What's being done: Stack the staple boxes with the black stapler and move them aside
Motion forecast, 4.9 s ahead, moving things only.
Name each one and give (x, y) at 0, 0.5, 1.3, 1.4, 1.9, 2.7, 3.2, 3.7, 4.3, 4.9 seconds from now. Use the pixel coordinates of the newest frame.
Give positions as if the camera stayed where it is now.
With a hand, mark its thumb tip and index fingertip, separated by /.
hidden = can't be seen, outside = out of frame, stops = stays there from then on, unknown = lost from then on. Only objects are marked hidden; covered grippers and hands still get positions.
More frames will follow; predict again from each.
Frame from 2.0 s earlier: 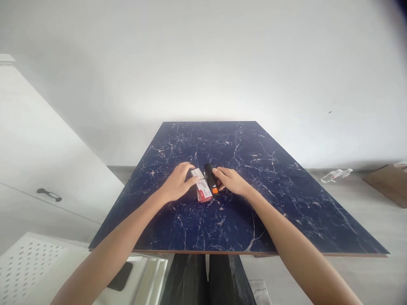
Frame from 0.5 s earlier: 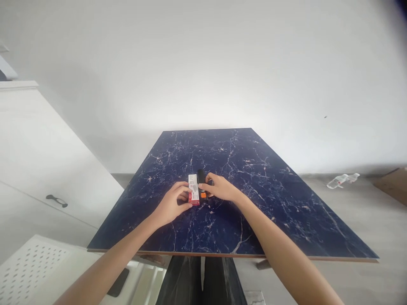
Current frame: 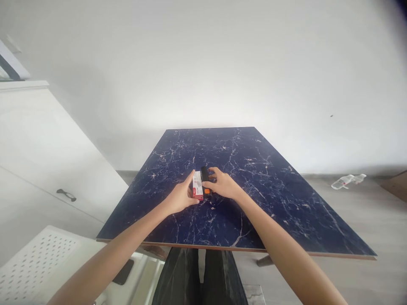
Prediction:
black stapler with orange tip: (205, 180) (276, 163) (284, 164) (284, 164) (280, 160) (248, 161) (205, 160) (163, 167) stops
red and white staple box: (198, 189) (273, 171) (276, 172) (276, 172) (273, 170) (241, 170) (198, 168) (160, 165) stops
small white staple box: (197, 176) (267, 161) (268, 162) (268, 162) (267, 161) (238, 162) (197, 159) (163, 159) stops
left hand: (200, 201)/(194, 170) (271, 183)/(265, 156) (265, 237)/(276, 242) (237, 201)/(245, 202) (206, 173)/(209, 172) (206, 172)/(209, 170) (198, 179)/(195, 159) (159, 158)/(164, 159) (158, 175)/(160, 159) (157, 172)/(160, 162)
right hand: (205, 182)/(208, 169) (275, 170)/(275, 162) (335, 120)/(314, 119) (299, 137)/(297, 137) (279, 158)/(280, 164) (248, 158)/(249, 165) (205, 158)/(207, 167) (164, 161)/(168, 169) (176, 169)/(173, 160) (187, 160)/(183, 157)

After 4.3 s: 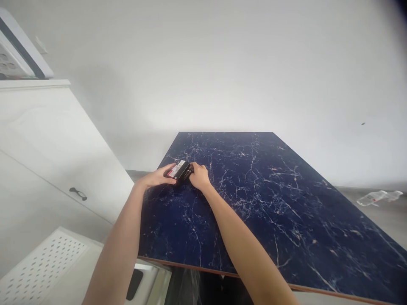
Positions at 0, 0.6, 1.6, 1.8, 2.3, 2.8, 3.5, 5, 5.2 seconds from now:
red and white staple box: (174, 171) (176, 170) (172, 167) (166, 163) (167, 171) stops
red and white staple box: hidden hidden hidden (175, 172) (175, 172) (175, 168) (202, 171) (207, 177) (208, 177)
left hand: (176, 181)/(177, 163) (175, 177)/(177, 166) (171, 166)/(170, 163) (165, 162)/(165, 162) (164, 169)/(166, 169) (175, 171)/(173, 168) (197, 175)/(196, 167) (201, 176)/(202, 174) (202, 177)/(204, 174)
right hand: (193, 174)/(190, 164) (206, 165)/(201, 162) (205, 170)/(197, 170) (203, 173)/(196, 173) (203, 173)/(197, 172) (202, 174)/(197, 173) (213, 168)/(210, 172) (220, 173)/(223, 173) (222, 173)/(223, 173)

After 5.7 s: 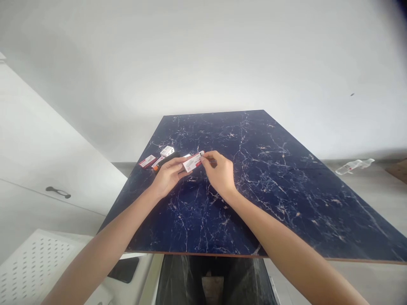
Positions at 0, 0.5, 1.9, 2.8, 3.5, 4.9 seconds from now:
red and white staple box: (148, 161) (148, 161) (148, 161) hidden (148, 162) (189, 200)
red and white staple box: (193, 162) (192, 163) (191, 171) (186, 174) (183, 176) (210, 192)
small white staple box: (167, 152) (167, 152) (167, 152) (164, 152) (168, 152) (179, 152)
left hand: (183, 164)/(185, 160) (179, 160)/(185, 159) (190, 167)/(194, 164) (168, 157)/(168, 152) (149, 167)/(153, 159) (178, 152)/(184, 148)
right hand: (203, 159)/(202, 157) (204, 156)/(203, 156) (192, 168)/(193, 168) (193, 159)/(191, 155) (192, 178)/(181, 168) (212, 177)/(209, 174)

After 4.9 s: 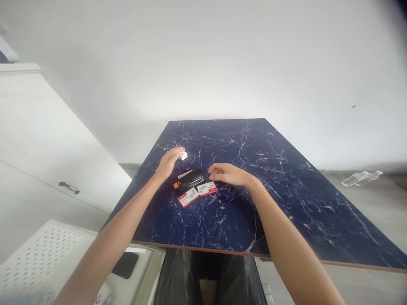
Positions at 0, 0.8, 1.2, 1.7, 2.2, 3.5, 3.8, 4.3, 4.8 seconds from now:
black stapler with orange tip: (188, 179) (192, 179) (203, 177) stops
red and white staple box: (207, 189) (207, 189) (207, 189) (207, 189) (209, 193) (215, 193) (218, 178) (214, 173) (208, 169)
small white staple box: (182, 155) (202, 166) (219, 167) stops
black and silver pen: (196, 181) (196, 181) (196, 181) (207, 183) (216, 181) stops
left hand: (182, 155)/(187, 151) (187, 192)/(196, 177) (206, 186)/(206, 180) (188, 180)/(191, 174) (193, 174)/(196, 167) (189, 161)/(193, 162) (201, 169)/(209, 164) (203, 173)/(211, 169) (197, 169)/(205, 164)
right hand: (211, 178)/(208, 175) (205, 173)/(199, 165) (222, 174)/(221, 166) (219, 188)/(225, 184) (222, 200)/(212, 188) (221, 200)/(219, 192) (226, 186)/(223, 178) (219, 178)/(217, 166) (227, 168)/(220, 168)

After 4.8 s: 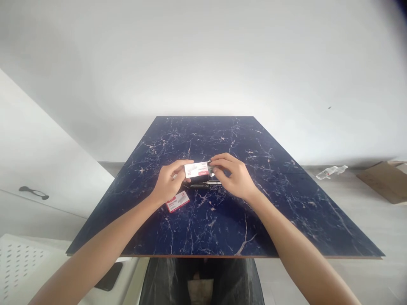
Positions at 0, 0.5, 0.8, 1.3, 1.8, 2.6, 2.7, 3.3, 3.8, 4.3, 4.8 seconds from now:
black stapler with orange tip: (199, 179) (199, 179) (199, 179) (199, 179) (199, 179) (199, 179) (199, 179) (199, 179) (199, 179) (191, 179) (191, 179)
red and white staple box: (197, 169) (199, 174) (200, 170) (199, 167) (197, 165) (205, 176) (204, 177) (200, 201) stops
left hand: (186, 170)/(194, 164) (188, 171)/(197, 166) (190, 170)/(197, 163) (189, 167)/(194, 162) (190, 167)/(194, 161) (195, 182)/(201, 161) (200, 186)/(203, 164) (188, 171)/(193, 171) (188, 171)/(192, 172) (184, 188)/(190, 175) (184, 187)/(192, 175)
right hand: (218, 168)/(211, 168) (213, 176)/(211, 177) (218, 168)/(212, 168) (229, 156)/(228, 153) (224, 156)/(218, 162) (212, 178)/(220, 178) (215, 181)/(219, 180) (218, 179)/(215, 175) (215, 184)/(214, 184) (221, 196)/(222, 197) (215, 194)/(223, 195)

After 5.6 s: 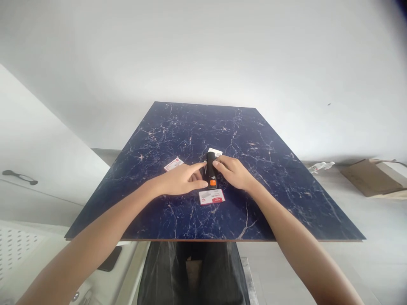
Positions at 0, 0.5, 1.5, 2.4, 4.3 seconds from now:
red and white staple box: (179, 188) (179, 188) (200, 176) (195, 181) hidden
red and white staple box: (212, 197) (212, 197) (212, 197) (234, 181) (200, 180)
red and white staple box: (174, 164) (189, 172) (200, 188) stops
small white staple box: (216, 152) (215, 155) (215, 155) (215, 155) (190, 158)
left hand: (206, 181)/(211, 164) (195, 178)/(199, 164) (199, 185)/(202, 168) (199, 192)/(203, 162) (181, 158)/(186, 148)
right hand: (216, 160)/(222, 170) (215, 166)/(217, 156) (223, 161)/(227, 161) (229, 195)/(238, 188) (192, 164)/(187, 152)

